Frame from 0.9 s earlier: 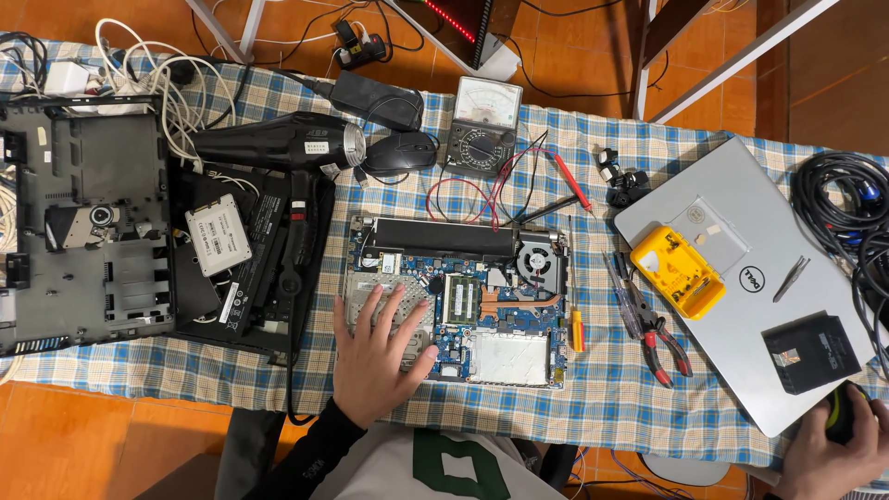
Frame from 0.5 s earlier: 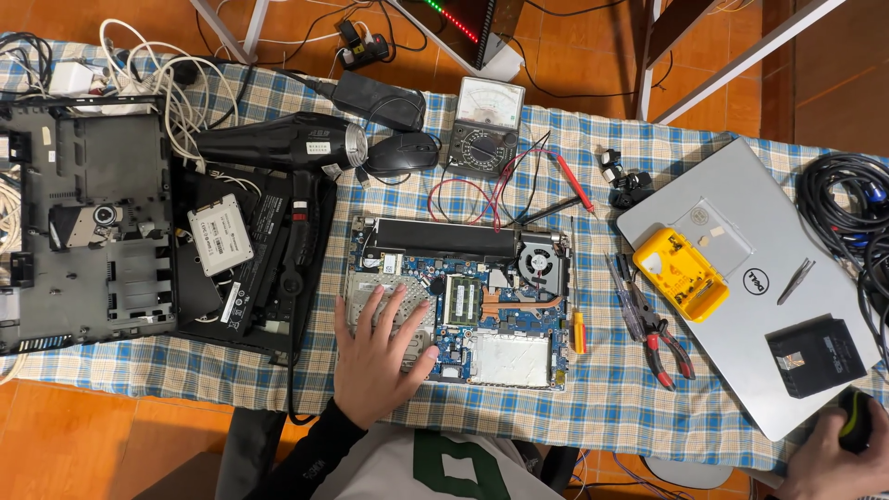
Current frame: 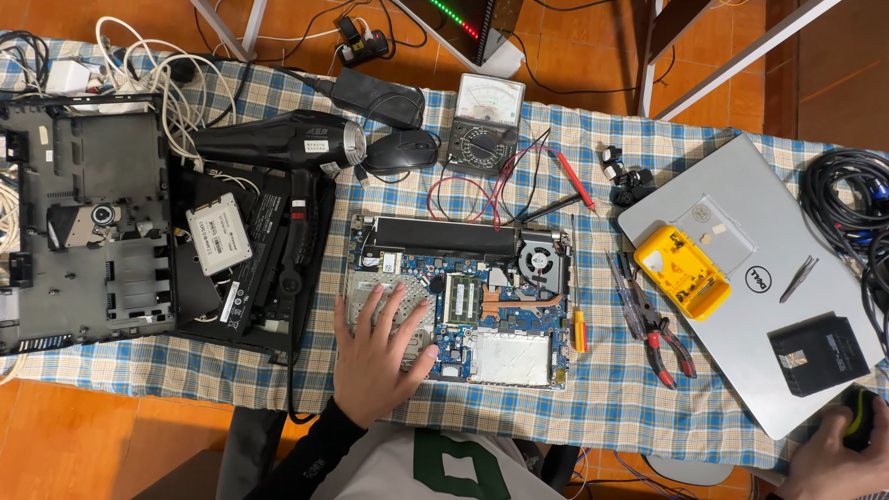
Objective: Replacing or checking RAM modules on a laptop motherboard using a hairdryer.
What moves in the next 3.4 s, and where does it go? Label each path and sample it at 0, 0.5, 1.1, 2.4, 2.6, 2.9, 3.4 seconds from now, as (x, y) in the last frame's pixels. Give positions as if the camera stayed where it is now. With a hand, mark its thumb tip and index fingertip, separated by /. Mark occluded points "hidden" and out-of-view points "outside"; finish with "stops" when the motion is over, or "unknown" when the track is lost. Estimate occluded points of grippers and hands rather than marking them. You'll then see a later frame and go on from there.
right hand: (843, 422)/(870, 409) (842, 424)/(872, 409) (847, 431)/(858, 415) stops

